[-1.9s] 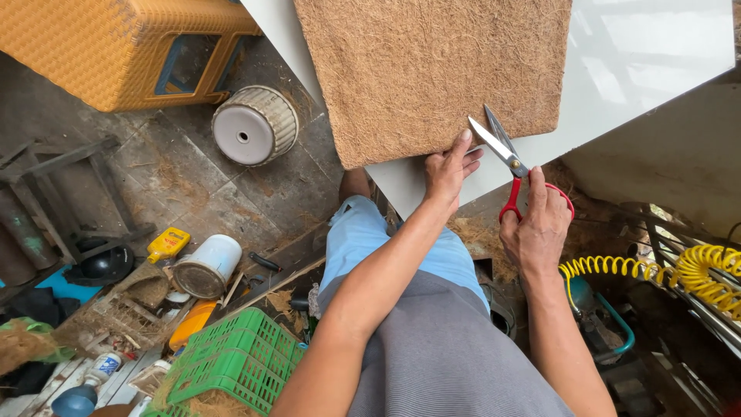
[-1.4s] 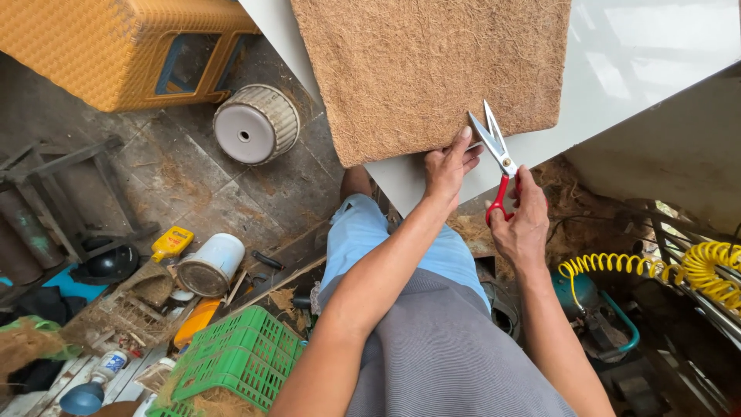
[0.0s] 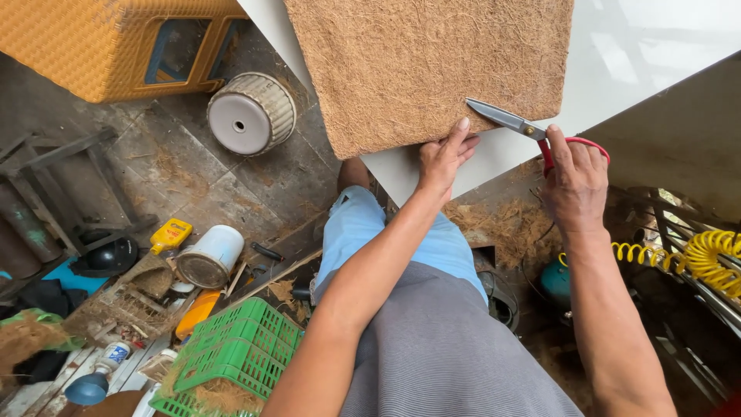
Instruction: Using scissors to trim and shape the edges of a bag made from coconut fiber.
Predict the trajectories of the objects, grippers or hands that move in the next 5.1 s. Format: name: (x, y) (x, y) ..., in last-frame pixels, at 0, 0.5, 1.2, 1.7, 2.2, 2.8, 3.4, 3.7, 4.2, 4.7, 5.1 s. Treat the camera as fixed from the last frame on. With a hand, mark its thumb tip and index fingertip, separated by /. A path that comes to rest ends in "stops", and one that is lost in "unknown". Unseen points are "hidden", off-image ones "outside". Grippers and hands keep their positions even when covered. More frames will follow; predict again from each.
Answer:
red-handled scissors: (531, 131) (526, 137) (528, 130) (587, 157) (533, 156) (514, 149) (514, 151) (508, 151) (511, 155) (513, 148) (509, 149)
left hand: (467, 124)/(472, 135) (468, 117)/(469, 129) (466, 114)/(467, 128) (475, 166)/(480, 150) (461, 134)/(457, 110) (461, 133)/(456, 107) stops
right hand: (564, 157)/(557, 128) (550, 172)/(547, 134) (532, 167)/(545, 131) (577, 181)/(573, 166) (508, 195)/(549, 161) (512, 190)/(532, 152) (516, 196)/(532, 153) (502, 190)/(528, 156) (504, 189)/(531, 156) (518, 186)/(533, 149) (502, 184)/(527, 153)

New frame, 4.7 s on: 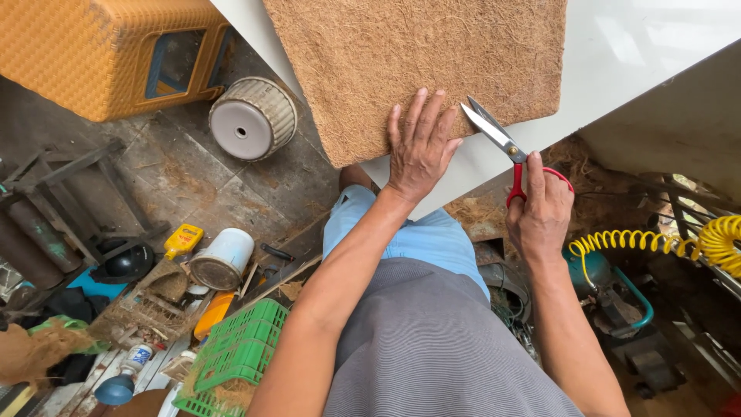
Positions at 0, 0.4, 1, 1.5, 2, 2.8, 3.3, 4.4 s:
red-handled scissors: (514, 152) (511, 152) (505, 159) (519, 146) (526, 138) (524, 136) (526, 132) (574, 169)
left hand: (461, 138)/(454, 110) (462, 138)/(454, 111) (462, 139)/(454, 110) (462, 140)/(452, 113) (462, 136)/(451, 113) (462, 136)/(452, 113) (463, 136)/(452, 114) (459, 144)/(465, 135)
right hand: (520, 190)/(534, 153) (505, 187)/(529, 156) (503, 191)/(527, 162) (536, 184)/(541, 147) (555, 156)/(550, 135) (549, 169)/(546, 134) (554, 158)/(548, 130) (579, 192)/(564, 179)

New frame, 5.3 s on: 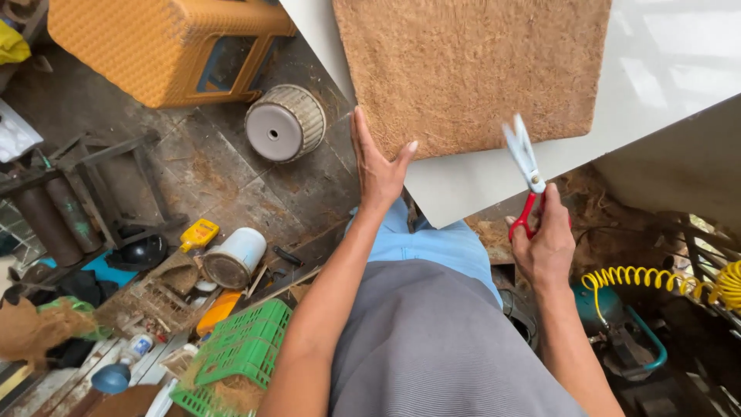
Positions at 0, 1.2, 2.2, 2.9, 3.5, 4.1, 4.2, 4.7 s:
red-handled scissors: (536, 183) (527, 173) (474, 113) (473, 112) (463, 114) (484, 124) (479, 121) (469, 112)
brown coconut fiber bag: (475, 60) (472, 34) (466, 30) (457, 35) (452, 36) (463, 43) stops
left hand: (412, 146)/(358, 111) (405, 156)/(358, 154) (416, 82)/(343, 46) (413, 81)/(344, 46) (412, 82)/(344, 45) (420, 55)/(420, 38) (411, 57)/(409, 33) (414, 59)/(413, 50)
right hand: (508, 220)/(548, 187) (505, 214)/(540, 182) (478, 156)/(492, 114) (481, 162)/(490, 115) (461, 164)/(477, 121) (472, 163)/(497, 129) (469, 159)/(493, 128) (474, 162)/(485, 117)

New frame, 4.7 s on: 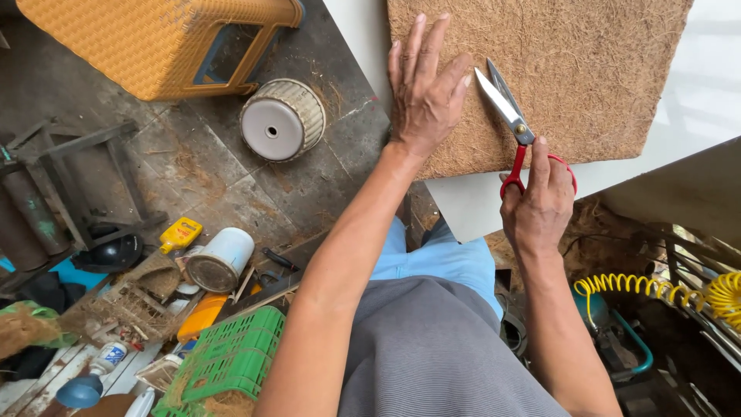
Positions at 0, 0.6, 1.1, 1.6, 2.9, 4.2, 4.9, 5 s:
red-handled scissors: (522, 132) (520, 133) (520, 132) (547, 143) (591, 172) (622, 176) (596, 192) (597, 195)
left hand: (461, 71)/(466, 62) (463, 65)/(482, 61) (460, 57)/(478, 53) (398, 63)/(404, 57) (434, 114)/(403, 65) (436, 123)/(378, 85) (428, 171)/(392, 148) (429, 169)/(394, 147)
right hand: (521, 185)/(545, 141) (516, 184)/(541, 141) (520, 183)/(541, 139) (526, 185)/(566, 152) (555, 207)/(601, 185) (584, 210)/(638, 188) (562, 225)/(613, 205) (562, 227)/(614, 207)

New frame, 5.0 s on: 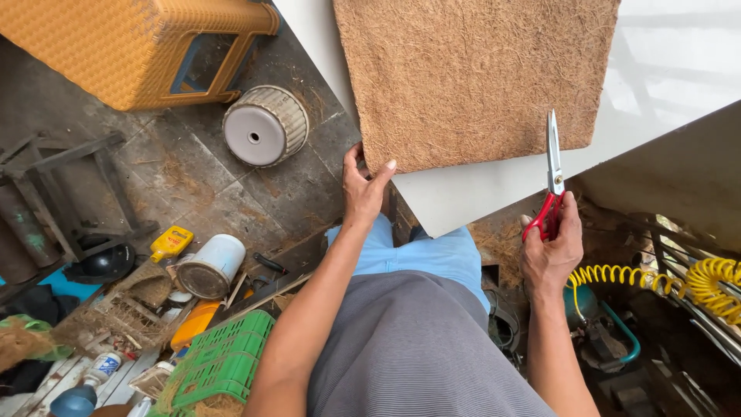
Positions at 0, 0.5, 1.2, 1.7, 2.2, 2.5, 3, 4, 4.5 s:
red-handled scissors: (556, 182) (566, 172) (596, 104) (599, 87) (599, 88) (600, 88) (597, 88) (587, 91) (626, 85)
left hand: (393, 163)/(361, 144) (391, 162)/(360, 144) (451, 169)/(464, 123) stops
right hand: (526, 215)/(571, 193) (537, 204)/(581, 184) (563, 146)/(615, 114) (577, 132)/(622, 97) (575, 135)/(621, 98) (580, 139)/(623, 98) (580, 137)/(619, 98) (563, 134)/(602, 98) (581, 127)/(629, 98)

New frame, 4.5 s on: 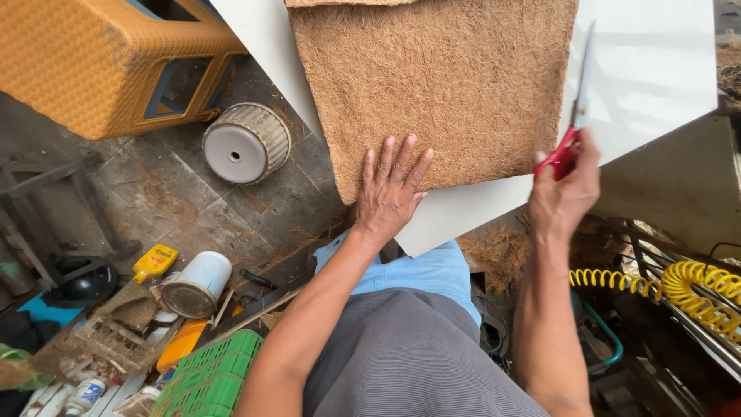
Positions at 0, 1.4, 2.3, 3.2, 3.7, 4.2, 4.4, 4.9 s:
red-handled scissors: (577, 118) (526, 125) (554, 132) (551, 110) (597, 160) (575, 192) (571, 190) (559, 192)
left hand: (422, 194)/(429, 154) (423, 190)/(429, 153) (450, 168)/(454, 139) (509, 31)/(515, 38) (359, 93)/(364, 99) (261, 191)/(261, 195) (273, 193)/(275, 202) (312, 172)/(295, 155)
right hand: (540, 157)/(580, 131) (503, 161)/(539, 132) (525, 169)/(568, 144) (559, 166)/(573, 121) (563, 188)/(594, 171) (556, 215)/(567, 205) (552, 215)/(566, 204) (535, 217)/(554, 205)

